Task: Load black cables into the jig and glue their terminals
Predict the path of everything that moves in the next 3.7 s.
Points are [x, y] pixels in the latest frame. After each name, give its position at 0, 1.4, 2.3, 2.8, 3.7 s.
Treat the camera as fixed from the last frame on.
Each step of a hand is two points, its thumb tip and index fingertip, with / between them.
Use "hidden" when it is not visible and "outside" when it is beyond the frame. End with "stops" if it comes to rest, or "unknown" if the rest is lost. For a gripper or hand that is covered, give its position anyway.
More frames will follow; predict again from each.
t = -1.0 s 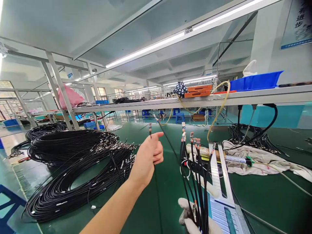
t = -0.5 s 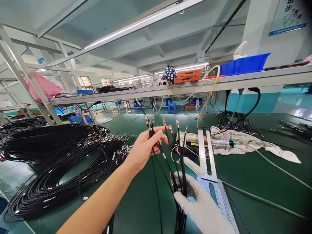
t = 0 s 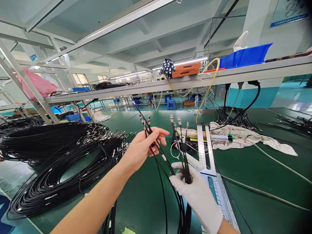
bundle of black cables: [173, 179] [167, 179] [136, 175] [123, 191] [163, 176]
left hand: [161, 128]/[168, 136] [165, 106]/[167, 115] [128, 107]/[121, 130] [118, 106]/[104, 130] [172, 107]/[180, 122]
right hand: [170, 178]/[173, 173] [169, 178]/[172, 184] [172, 180]/[181, 185] unknown

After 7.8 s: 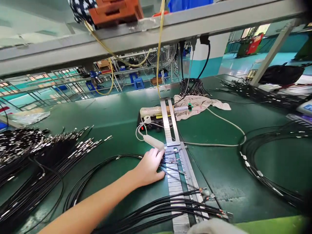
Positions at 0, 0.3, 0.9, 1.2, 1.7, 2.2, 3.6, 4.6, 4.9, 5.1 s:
bundle of black cables: [141, 213] [151, 225] stops
black cable with terminals: hidden [170, 162] [155, 170] [171, 163] [168, 159] [170, 157] stops
black cable with terminals: hidden hidden hidden hidden [165, 178] [165, 178] [164, 173] [173, 157] stops
left hand: [159, 170]/[162, 154] [161, 164]/[158, 167] [139, 166]/[137, 172] [165, 165]/[169, 161] [160, 156]/[165, 157] [160, 156]/[168, 155] [161, 170]/[163, 173] [164, 160]/[173, 158] [161, 161]/[170, 158] [168, 161]/[175, 159]

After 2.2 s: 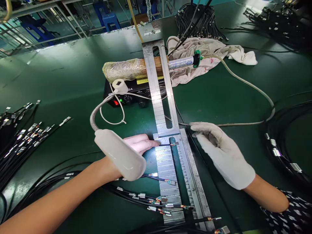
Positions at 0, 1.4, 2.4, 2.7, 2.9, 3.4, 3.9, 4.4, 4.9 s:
black cable with terminals: [156, 178] [153, 176] [166, 149] [164, 150] [166, 151] stops
black cable with terminals: hidden hidden [150, 175] [150, 175] [147, 177] [140, 183] [166, 162] [168, 156] [167, 157]
left hand: [145, 151]/[159, 146] [147, 175]/[150, 179] [152, 156]/[165, 151] [148, 157]/[162, 151] [158, 158]/[169, 152] [136, 179]/[138, 179] [160, 162]/[166, 162] [157, 158]/[168, 155] [156, 161]/[167, 156]
right hand: [199, 137]/[193, 130] [198, 148]/[190, 143] [197, 149]/[186, 145] [198, 153]/[183, 147] [198, 152]/[182, 147] [203, 161]/[190, 154] [202, 159]/[189, 152] [201, 158]/[190, 152] [200, 161]/[179, 154]

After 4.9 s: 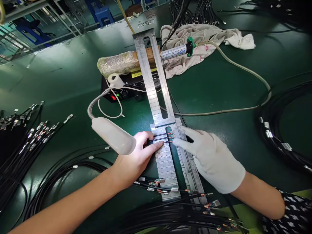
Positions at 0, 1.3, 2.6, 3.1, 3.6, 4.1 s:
black cable with terminals: [162, 143] [159, 143] [155, 135] stops
black cable with terminals: hidden hidden [140, 180] [154, 153] [158, 150] [159, 145]
left hand: [153, 148]/[163, 143] [148, 148]/[155, 143] [129, 185]/[134, 185] [141, 159]/[144, 157] [141, 153]/[142, 157] [152, 151]/[159, 151]
right hand: [194, 146]/[174, 141] [194, 144]/[178, 137] [179, 142]/[176, 138] [194, 142]/[187, 139] [187, 148]/[177, 144] [194, 140]/[186, 130]

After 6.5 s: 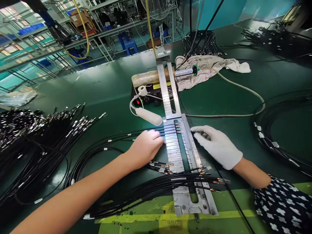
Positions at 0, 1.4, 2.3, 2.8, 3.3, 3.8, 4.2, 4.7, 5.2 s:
black cable with terminals: [163, 141] [166, 139] [171, 137] stops
black cable with terminals: hidden hidden hidden [164, 162] [153, 152] [172, 139] [174, 137] [175, 135] [176, 138]
left hand: [163, 144]/[163, 145] [160, 140]/[165, 140] [167, 138]/[173, 136] [163, 158]/[164, 159] [140, 152]/[143, 150] [167, 140]/[171, 141] [167, 139]/[173, 139] [167, 139]/[175, 137] [172, 139]/[180, 137]

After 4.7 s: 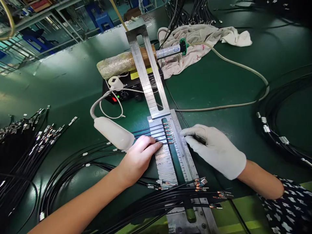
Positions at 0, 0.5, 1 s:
black cable with terminals: [163, 144] [165, 146] [156, 151]
left hand: [153, 149]/[163, 145] [161, 148]/[171, 141] [139, 185]/[141, 188]
right hand: [188, 138]/[179, 137] [188, 136]/[180, 135] [196, 211]/[181, 208]

